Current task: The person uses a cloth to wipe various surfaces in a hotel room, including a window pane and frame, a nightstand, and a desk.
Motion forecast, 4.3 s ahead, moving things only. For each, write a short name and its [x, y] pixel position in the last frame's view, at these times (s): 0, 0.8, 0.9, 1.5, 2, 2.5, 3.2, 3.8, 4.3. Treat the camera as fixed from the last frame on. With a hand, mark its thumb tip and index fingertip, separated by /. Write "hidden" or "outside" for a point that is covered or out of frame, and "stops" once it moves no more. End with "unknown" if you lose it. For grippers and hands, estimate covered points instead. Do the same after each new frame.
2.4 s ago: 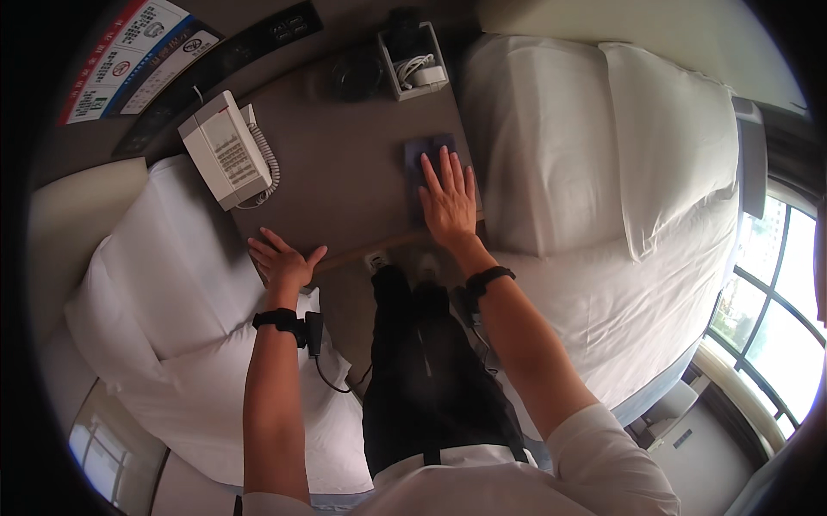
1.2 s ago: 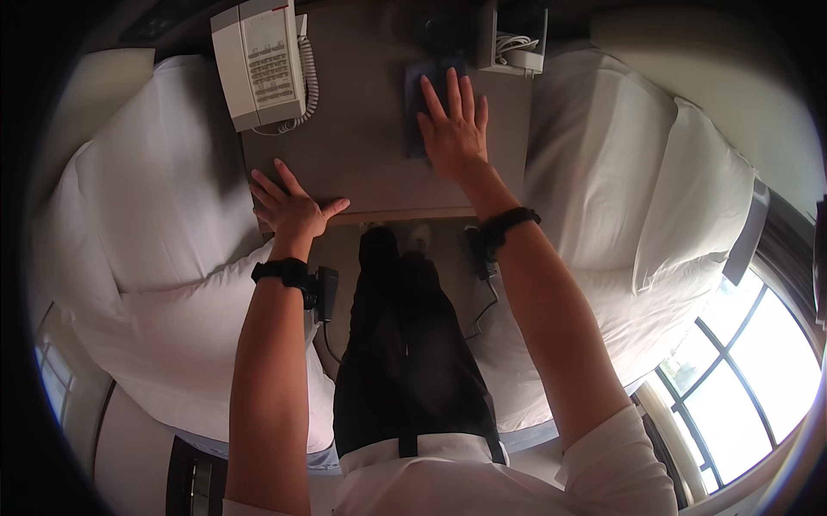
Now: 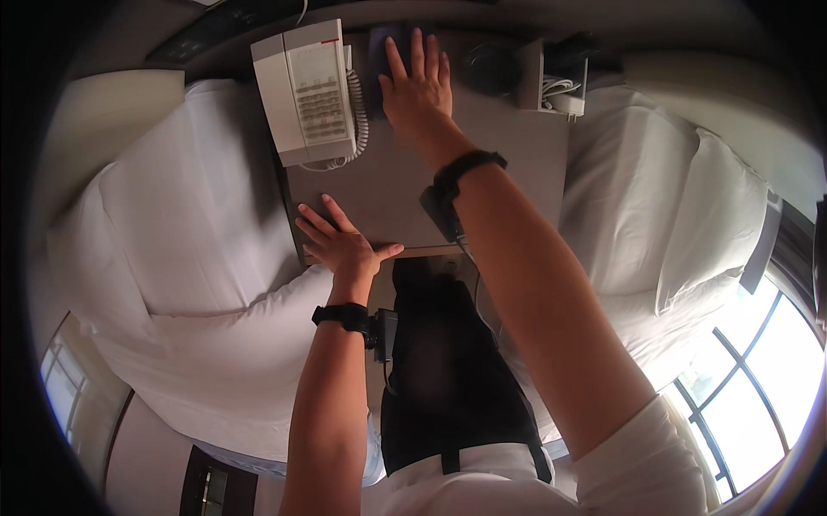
blue cloth: [394, 62] [346, 201] [325, 210] [531, 186] [499, 304] [420, 414] [413, 442] [496, 482] [472, 497]
left hand: [396, 249]/[318, 197] [359, 299]/[312, 267] [364, 321]/[319, 291] [350, 340]/[288, 319] [305, 323]/[292, 266] [470, 271]/[472, 248] [506, 449]/[500, 437] [492, 486]/[487, 480] [472, 498]/[473, 491]
right hand: [384, 75]/[392, 38] [340, 237]/[332, 200] [316, 241]/[305, 202] [528, 222]/[536, 194] [502, 312]/[499, 305] [418, 415]/[419, 410] [413, 444]/[415, 441] [475, 493]/[482, 492] [472, 499]/[474, 498]

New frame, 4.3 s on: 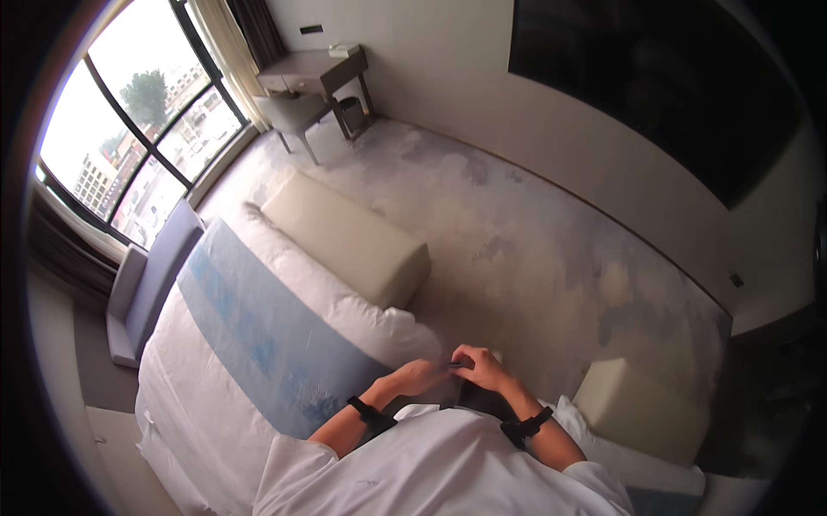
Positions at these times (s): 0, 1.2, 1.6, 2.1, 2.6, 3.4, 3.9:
blue cloth: [454, 365] [445, 175] [422, 144] [400, 117] [368, 92] [314, 86] [326, 81]
left hand: [450, 375]/[441, 377] [425, 181]/[425, 180] outside/[409, 4] outside [333, 133]/[331, 140] [283, 126]/[282, 132] [262, 118]/[259, 116]
right hand: [452, 373]/[453, 360] [456, 177]/[455, 175] [448, 135]/[448, 134] [408, 115]/[407, 115] [372, 92]/[372, 91] [323, 81]/[323, 83] [336, 77]/[338, 73]

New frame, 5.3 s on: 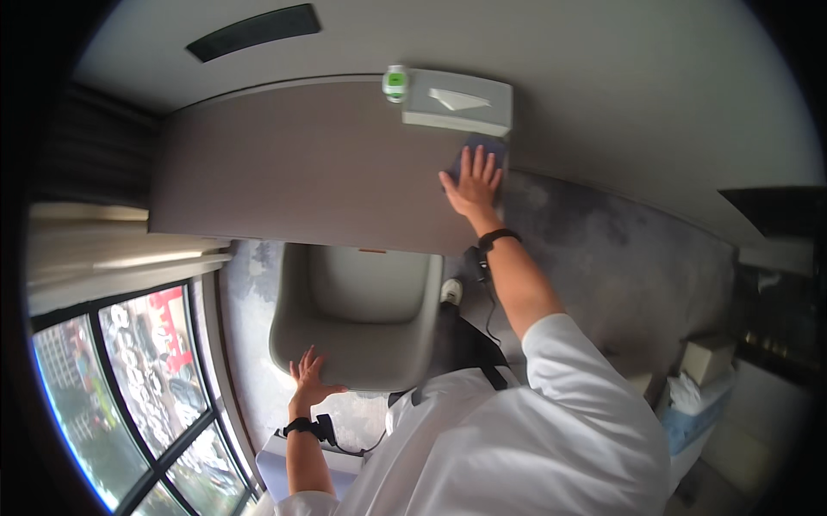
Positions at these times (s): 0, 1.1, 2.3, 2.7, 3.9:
blue cloth: [478, 157] [417, 150] [371, 237] stops
grey-green armchair: [355, 313] [355, 313] [355, 313] [353, 300] [336, 311]
left hand: [343, 395]/[323, 354] [350, 390]/[329, 353] [306, 353]/[305, 336] [249, 367]/[251, 350] [204, 307]/[198, 292]
right hand: [440, 174]/[465, 147] [386, 175]/[409, 141] [370, 374]/[383, 351] [356, 355]/[361, 343] [379, 369]/[381, 352]

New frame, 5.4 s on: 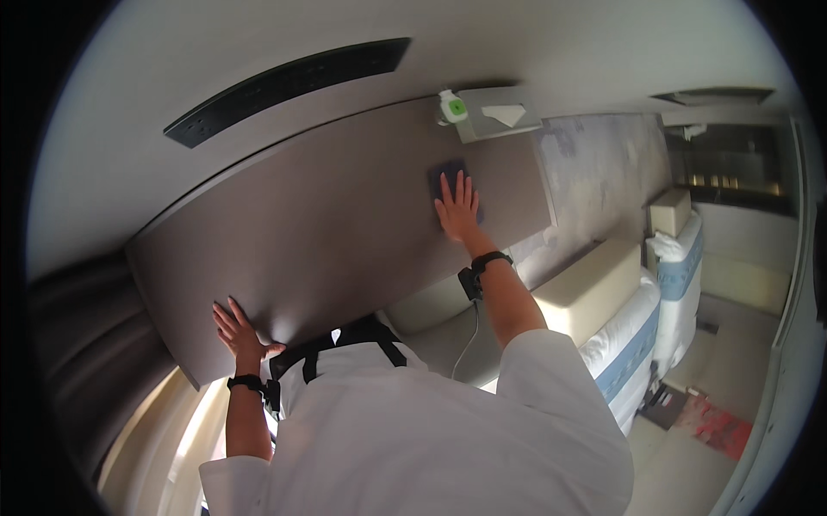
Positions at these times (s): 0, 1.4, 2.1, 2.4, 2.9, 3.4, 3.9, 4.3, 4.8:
blue cloth: [452, 188] [405, 129] [406, 197] [403, 259] [364, 167] [354, 132] [361, 178] [381, 286] [338, 178]
left hand: [284, 350]/[226, 303] [290, 353]/[235, 300] [288, 344]/[231, 293] [285, 344]/[232, 296] [294, 349]/[236, 301] [296, 346]/[241, 296] [294, 340]/[239, 289] stops
right hand: [436, 202]/[442, 177] [395, 156]/[401, 125] [403, 217]/[404, 187] [397, 283]/[405, 251] [348, 192]/[372, 158] [334, 154]/[362, 116] [346, 204]/[364, 163] [375, 310]/[388, 271] [327, 210]/[354, 163]

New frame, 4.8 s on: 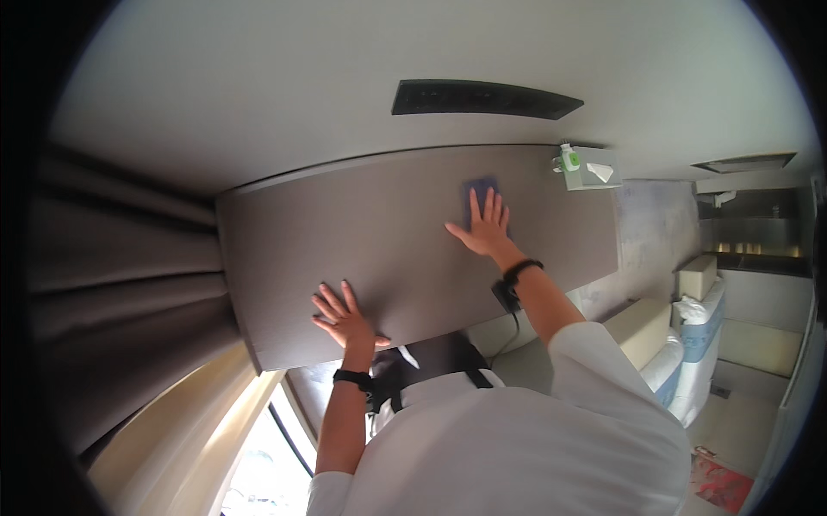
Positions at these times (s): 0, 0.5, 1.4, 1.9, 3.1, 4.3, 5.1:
blue cloth: [482, 199] [484, 161] [469, 286] [452, 224] [416, 305] [373, 240] [358, 294]
left hand: [386, 342]/[338, 282] [385, 345]/[338, 284] [355, 357]/[328, 286] [345, 362]/[321, 292] [344, 357]/[318, 286] [347, 357]/[319, 287] [402, 307]/[368, 282]
right hand: [448, 226]/[476, 191] [443, 180]/[477, 151] [445, 327]/[459, 281] [413, 258]/[444, 213] [401, 355]/[404, 304] [339, 271]/[362, 228] [422, 254]/[444, 228]

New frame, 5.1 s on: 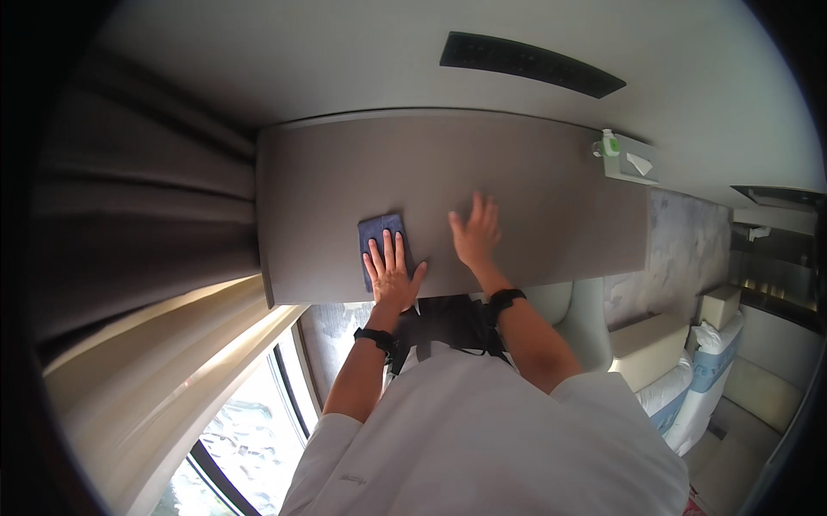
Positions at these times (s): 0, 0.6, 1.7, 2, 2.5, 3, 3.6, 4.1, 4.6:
blue cloth: [382, 244] [370, 141] [333, 243] [318, 141] [311, 245] [275, 209] [268, 244] [349, 449] [308, 462]
left hand: [424, 265]/[395, 234] [409, 161]/[386, 128] [370, 263]/[346, 233] [361, 158]/[333, 129] [347, 274]/[325, 235] [297, 221]/[281, 197] [276, 279]/[271, 247] [354, 460]/[346, 451] [336, 471]/[317, 471]
right hand: [452, 215]/[478, 193] [472, 229]/[492, 205] [478, 228]/[498, 205] [478, 227]/[498, 203] [484, 223]/[503, 201] [482, 225]/[502, 202] [482, 211]/[501, 190] [482, 187]/[502, 166] [328, 406]/[320, 394]

